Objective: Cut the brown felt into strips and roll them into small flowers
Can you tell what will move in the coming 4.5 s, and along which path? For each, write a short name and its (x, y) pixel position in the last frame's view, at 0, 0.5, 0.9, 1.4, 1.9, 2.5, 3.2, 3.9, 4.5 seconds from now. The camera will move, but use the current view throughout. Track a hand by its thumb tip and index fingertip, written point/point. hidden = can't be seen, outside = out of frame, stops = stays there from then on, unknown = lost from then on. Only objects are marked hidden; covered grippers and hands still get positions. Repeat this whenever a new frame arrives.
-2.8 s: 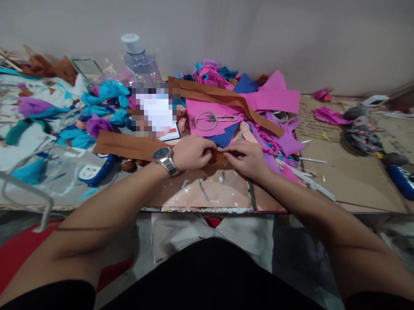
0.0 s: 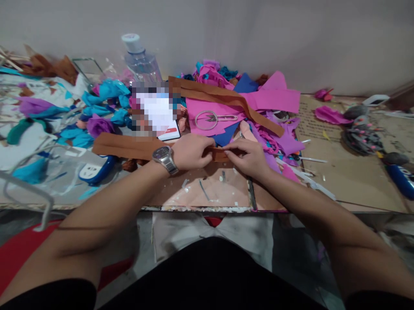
left hand: (209, 153)/(212, 150) (213, 155)/(216, 154) (217, 154)/(218, 154) (219, 153)/(217, 156) (205, 135)/(201, 139) (218, 153)/(218, 150) (216, 157)/(212, 160) (214, 157)/(215, 161) (223, 154)/(212, 161)

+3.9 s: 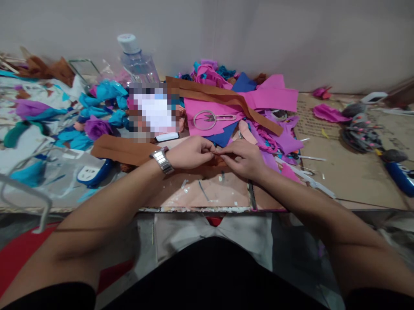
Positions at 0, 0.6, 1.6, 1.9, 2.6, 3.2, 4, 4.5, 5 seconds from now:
left hand: (213, 158)/(214, 162) (221, 154)/(211, 161) (219, 152)/(213, 158) (220, 151)/(216, 156) (222, 155)/(219, 157) (220, 154)/(219, 155) (209, 145)/(208, 147) (216, 158)/(212, 162) (216, 160)/(211, 164)
right hand: (222, 155)/(218, 154) (221, 155)/(219, 154) (221, 153)/(220, 153) (222, 153)/(220, 153) (224, 153)/(224, 156) (223, 153)/(223, 154) (227, 148)/(228, 151) (219, 156)/(218, 156) (221, 156)/(218, 155)

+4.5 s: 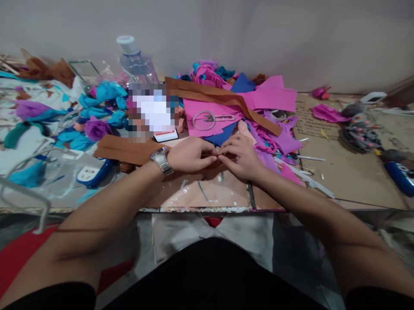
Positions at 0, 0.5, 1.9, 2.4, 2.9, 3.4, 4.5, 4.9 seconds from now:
left hand: (215, 158)/(212, 162) (216, 160)/(210, 164) (213, 157)/(213, 160) (217, 156)/(213, 159) (214, 154)/(210, 157) (197, 136)/(193, 140) (213, 156)/(215, 160) (217, 152)/(213, 159)
right hand: (218, 156)/(218, 156) (220, 155)/(217, 155) (221, 154)/(218, 154) (221, 156)/(220, 156) (223, 154)/(222, 155) (227, 150)/(227, 152) (221, 154)/(217, 155) (221, 154)/(218, 154)

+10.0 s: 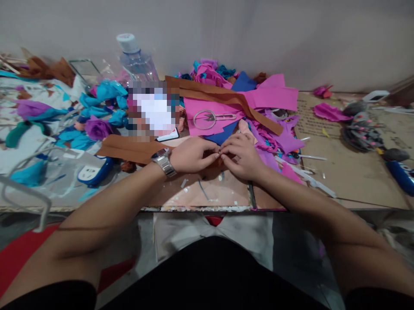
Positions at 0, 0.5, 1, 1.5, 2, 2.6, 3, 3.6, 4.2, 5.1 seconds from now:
brown felt strip: (146, 152) (147, 152) (147, 153) (145, 154) (144, 154) (141, 152) (137, 150) (146, 150) stops
left hand: (219, 156)/(214, 160) (220, 157)/(218, 162) (220, 156)/(218, 159) (220, 156)/(216, 159) (219, 158)/(214, 161) (209, 151)/(213, 153) (199, 140)/(202, 142) (218, 155)/(214, 160) (215, 157)/(213, 161) (214, 156)/(211, 160)
right hand: (222, 155)/(221, 157) (223, 155)/(224, 157) (224, 153)/(223, 155) (222, 154)/(222, 156) (222, 153)/(224, 156) (226, 151)/(227, 153) (229, 149)/(230, 152) (222, 155)/(223, 155) (222, 155)/(219, 154) (222, 154)/(219, 155)

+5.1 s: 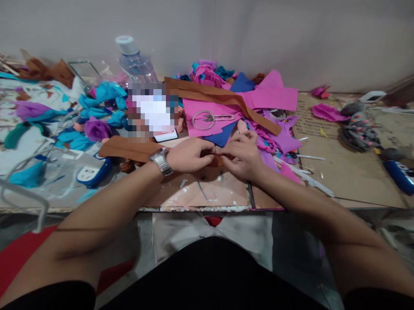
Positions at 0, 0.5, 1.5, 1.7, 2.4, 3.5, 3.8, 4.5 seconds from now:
left hand: (213, 157)/(210, 160) (215, 153)/(209, 158) (218, 154)/(213, 157) (218, 154)/(214, 158) (220, 152)/(216, 156) stops

